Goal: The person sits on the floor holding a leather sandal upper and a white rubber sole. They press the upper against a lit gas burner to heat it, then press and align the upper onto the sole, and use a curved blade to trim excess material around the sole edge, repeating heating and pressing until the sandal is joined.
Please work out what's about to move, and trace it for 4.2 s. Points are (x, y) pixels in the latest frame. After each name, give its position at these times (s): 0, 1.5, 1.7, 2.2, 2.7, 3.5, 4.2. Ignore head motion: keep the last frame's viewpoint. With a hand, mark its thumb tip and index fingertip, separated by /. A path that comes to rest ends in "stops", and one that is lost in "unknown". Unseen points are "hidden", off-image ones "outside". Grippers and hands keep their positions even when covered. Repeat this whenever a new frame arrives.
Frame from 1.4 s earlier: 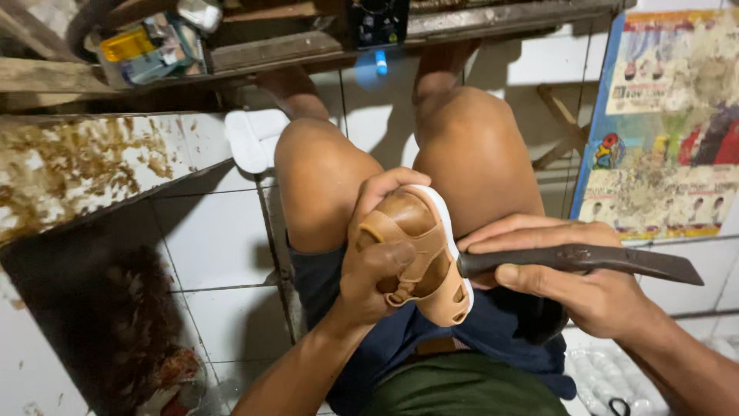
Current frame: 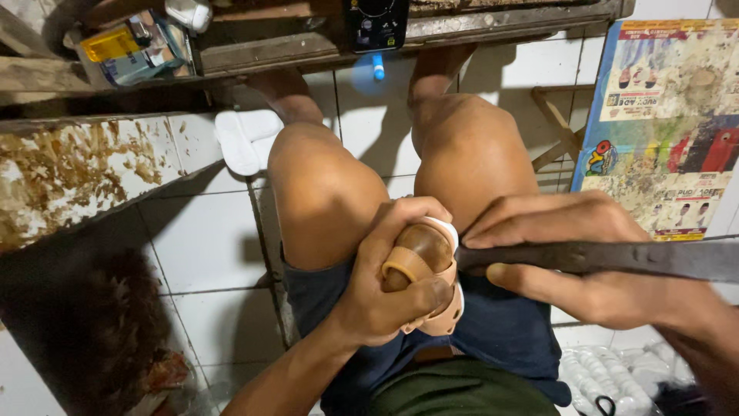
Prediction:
tan sandal with white sole on a wooden last: (427, 275) (513, 359) (515, 389) (539, 400) (587, 234) (588, 385) (436, 309)
dark cobbler's hammer: (595, 259) (701, 263) stops
left hand: (442, 285)/(439, 219) outside/(547, 328) outside/(548, 359) outside/(542, 324) (596, 265)/(624, 178) (574, 397)/(628, 285) (429, 350)/(360, 228)
right hand: (499, 274)/(472, 252) outside/(514, 270) outside/(515, 301) outside/(544, 326) (619, 265)/(713, 147) (619, 361)/(576, 251) (531, 333)/(460, 253)

